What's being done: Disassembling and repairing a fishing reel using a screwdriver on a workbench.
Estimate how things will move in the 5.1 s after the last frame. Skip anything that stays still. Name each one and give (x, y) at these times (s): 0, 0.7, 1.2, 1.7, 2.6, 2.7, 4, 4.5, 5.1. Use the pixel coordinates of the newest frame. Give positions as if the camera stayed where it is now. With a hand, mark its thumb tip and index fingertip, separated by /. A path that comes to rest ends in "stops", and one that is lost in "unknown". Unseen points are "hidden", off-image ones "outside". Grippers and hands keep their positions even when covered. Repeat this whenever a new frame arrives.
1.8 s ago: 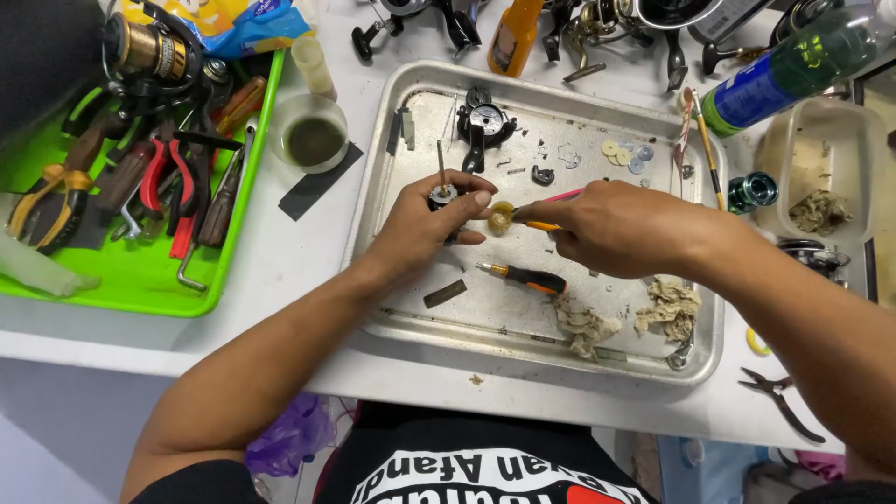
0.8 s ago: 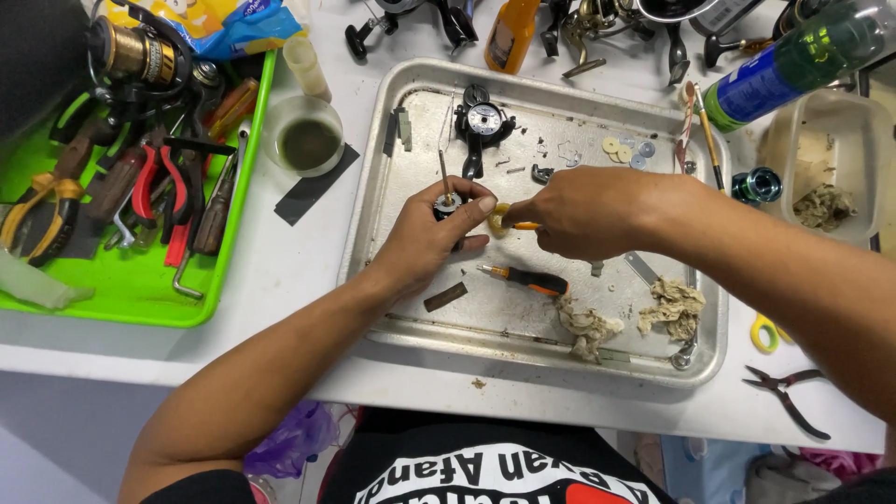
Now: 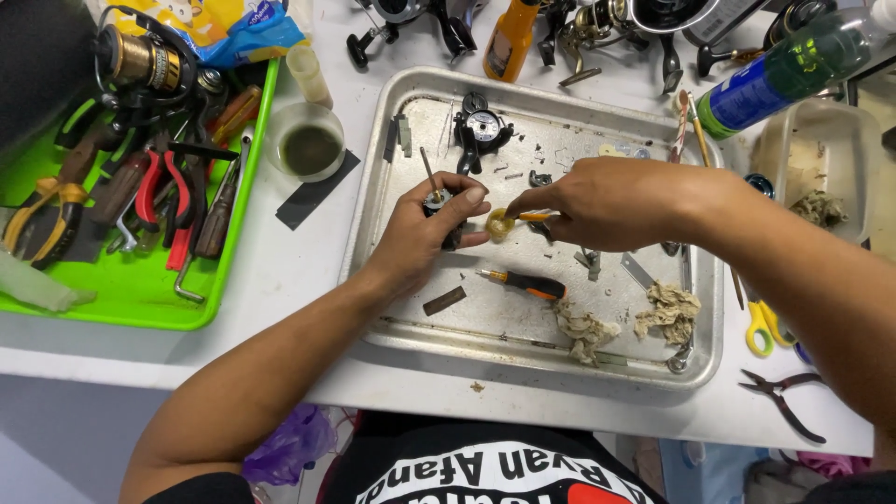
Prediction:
black fishing reel body with shaft: (442, 213) (447, 215) (449, 218) (450, 217) (459, 219) (459, 223) (465, 233) (465, 237) (471, 249)
yellow-handled screwdriver: (543, 217) (533, 230) (526, 226) (540, 226) hidden hidden hidden (539, 266) (518, 255)
left hand: (481, 190)/(482, 189) (473, 182)/(475, 190) (472, 177)/(476, 192) (470, 175)/(476, 190) (464, 243)/(485, 192) (462, 250)/(485, 195) (477, 269)/(498, 205) (477, 270)/(501, 210) (491, 286)/(515, 223)
right hand: (547, 223)/(513, 215) (542, 235)/(508, 228) (530, 231)/(500, 226) (549, 231)/(514, 226) (548, 272)/(491, 217) (546, 274)/(495, 221) (539, 275)/(494, 218) (514, 287)/(532, 255) (533, 267)/(537, 269)

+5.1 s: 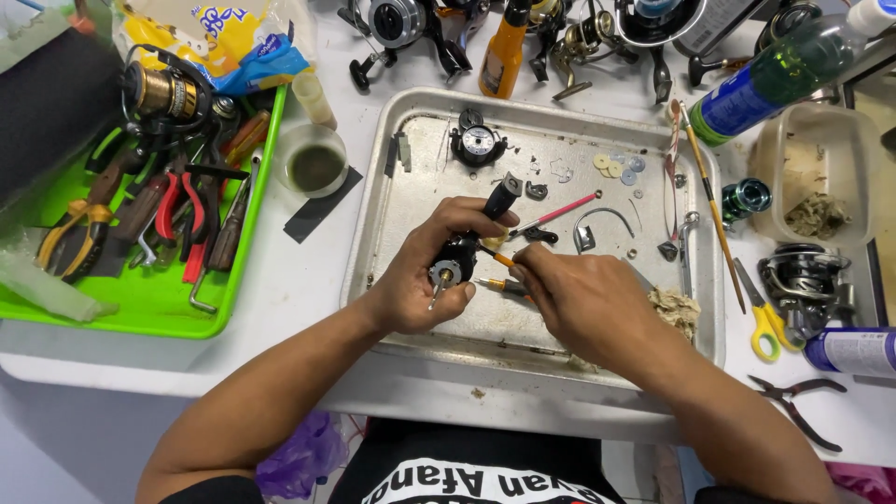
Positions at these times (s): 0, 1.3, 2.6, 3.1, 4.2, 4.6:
black fishing reel body with shaft: (458, 256) (465, 275) (426, 225) (427, 230) (436, 241) (439, 243)
yellow-handled screwdriver: (510, 263) (527, 284) (496, 442) (536, 280) (530, 274) (542, 258)
left hand: (477, 291)/(499, 231) (478, 310)/(514, 253) (406, 236)/(430, 175) (432, 261)/(443, 193) (454, 266)/(464, 213) (463, 271)/(473, 206)
right hand: (524, 274)/(529, 276) (501, 285)/(514, 271) (492, 477)/(449, 425) (552, 310)/(540, 272) (544, 308)/(531, 266) (554, 263)/(544, 242)

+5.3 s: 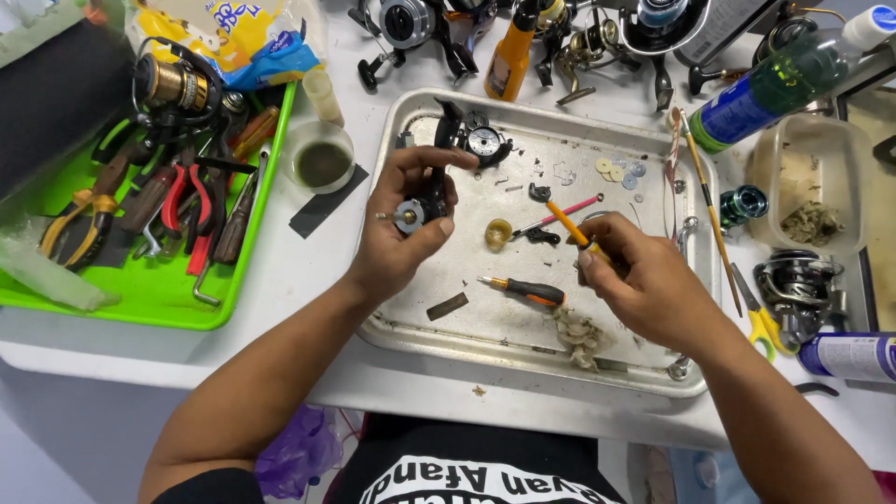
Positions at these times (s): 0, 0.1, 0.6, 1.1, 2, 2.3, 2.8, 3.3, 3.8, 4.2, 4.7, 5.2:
black fishing reel body with shaft: (423, 202) (421, 191) (427, 193) (428, 193) (477, 261) (476, 258) (475, 254) (470, 245) (468, 242) (462, 233) (449, 224) (440, 210)
yellow-handled screwdriver: (585, 244) (582, 253) (555, 329) (550, 334) (588, 284) (584, 279) (578, 280) (582, 278) (581, 274) (575, 269) (598, 243) (584, 222)
left hand: (450, 224)/(451, 157) (449, 211)/(446, 152) (466, 200)/(462, 185) (467, 202)/(461, 190) (506, 295)/(524, 280) (513, 294)/(520, 283) (512, 282)/(513, 279) (508, 274)/(508, 269) (505, 261)/(507, 259) (507, 258)/(506, 252) (471, 260)/(470, 251) (478, 233)/(476, 215)
right hand: (587, 260)/(575, 237) (578, 271)/(572, 246) (572, 336)/(559, 321) (569, 342)/(554, 324) (599, 297)/(582, 279) (596, 293)/(578, 272) (592, 287)/(575, 272) (592, 283)/(576, 270) (580, 290)/(571, 268) (581, 284)/(570, 258) (607, 266)/(604, 235) (597, 245)/(594, 217)

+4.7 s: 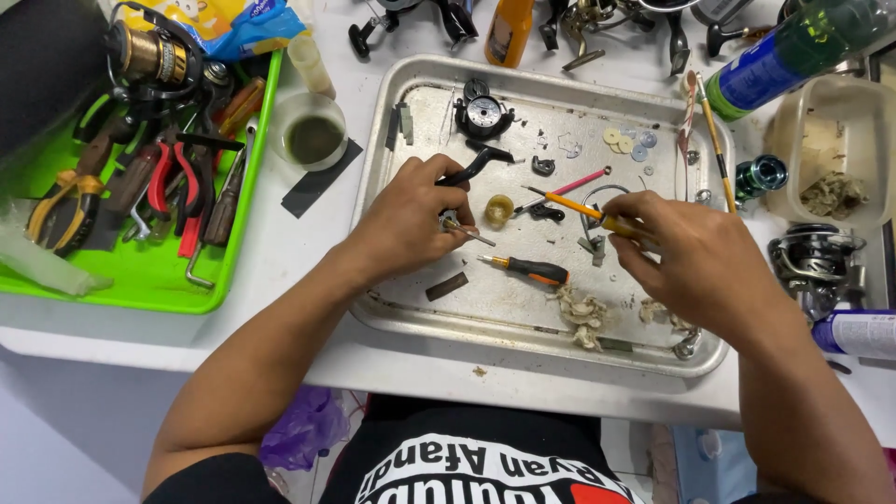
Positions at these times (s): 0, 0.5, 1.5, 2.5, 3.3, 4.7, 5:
black fishing reel body with shaft: (448, 200) (438, 186) (424, 164) (436, 201) (434, 205) (439, 206) (438, 211)
yellow-handled screwdriver: (605, 218) (590, 196) (552, 207) (634, 186) (584, 256) (578, 262) (577, 261)
left hand: (471, 238)/(470, 228) (477, 209)/(476, 191) (465, 174)/(466, 167) (436, 167)/(480, 172) (464, 233)/(478, 161) (467, 239)/(487, 164) (465, 238)/(483, 178)
right hand: (614, 243)/(611, 211) (603, 221)/(600, 191) (550, 216)/(556, 202) (671, 173)/(661, 170) (588, 272)/(606, 245) (586, 273)/(597, 251) (585, 280)/(605, 246)

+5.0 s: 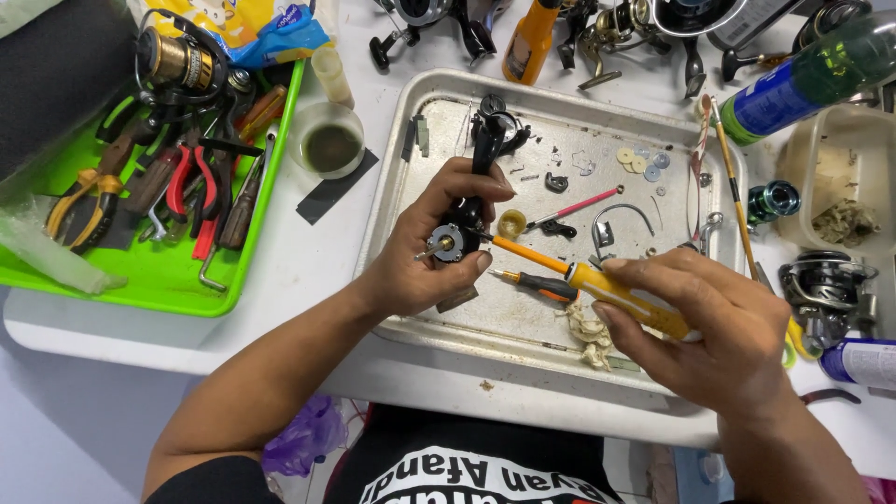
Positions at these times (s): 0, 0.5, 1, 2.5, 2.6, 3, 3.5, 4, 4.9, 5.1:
black fishing reel body with shaft: (458, 228) (452, 229) (447, 231) (444, 236) (444, 234) (443, 231) (441, 231) (442, 227) (407, 165) (402, 163)
yellow-handled screwdriver: (594, 283) (582, 265) (574, 249) (568, 234) (570, 231) (566, 231) (565, 234) (563, 231) (598, 251) (617, 230)
left hand: (483, 256)/(504, 198) (476, 244)/(493, 208) (504, 261)/(489, 206) (502, 252)/(487, 181) (504, 253)/(492, 182) (502, 245)/(490, 177) (502, 249)/(487, 175) (496, 243)/(484, 170) (449, 167)/(447, 135) (442, 157)/(440, 139)
right hand: (601, 303)/(622, 270) (619, 278)/(613, 260) (635, 248)/(604, 224) (661, 217)/(626, 261) (655, 229)/(621, 237) (646, 229)/(614, 221) (632, 232)/(610, 230) (618, 236)/(607, 238) (606, 252)/(616, 219) (627, 229)/(639, 199)

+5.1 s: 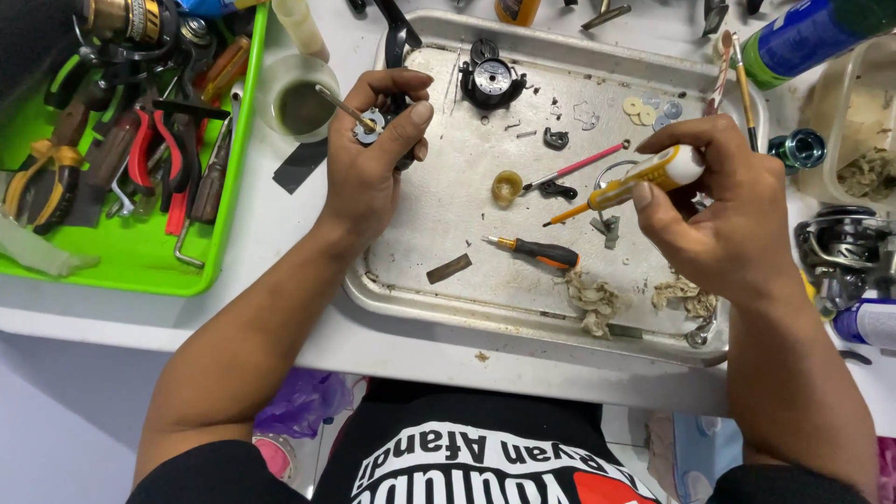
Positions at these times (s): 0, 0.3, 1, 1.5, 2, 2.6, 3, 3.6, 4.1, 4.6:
black fishing reel body with shaft: (382, 118) (380, 117) (413, 138) (466, 197) (467, 197) (433, 169) (433, 171) (433, 169) (412, 147) (415, 153)
yellow-handled screwdriver: (626, 188) (627, 185) (634, 186) (660, 175) (655, 176) (631, 164) (619, 170) (608, 182) (618, 175) (581, 182)
left hand: (427, 109)/(424, 88) (422, 104)/(418, 92) (468, 146)/(466, 136) (508, 228)/(527, 202) (513, 224)/(519, 210) (470, 156)/(476, 162) (470, 157)/(471, 167) (473, 157)/(474, 164) (441, 117)/(448, 101) (445, 124)/(452, 111)
right hand: (637, 187)/(651, 151) (636, 186)/(649, 162) (659, 177)/(668, 152) (726, 153)/(731, 129) (714, 159)/(721, 135) (694, 181)/(683, 150) (679, 195)/(670, 158) (657, 215)/(650, 178) (649, 180)/(673, 143) (589, 194)/(605, 159)

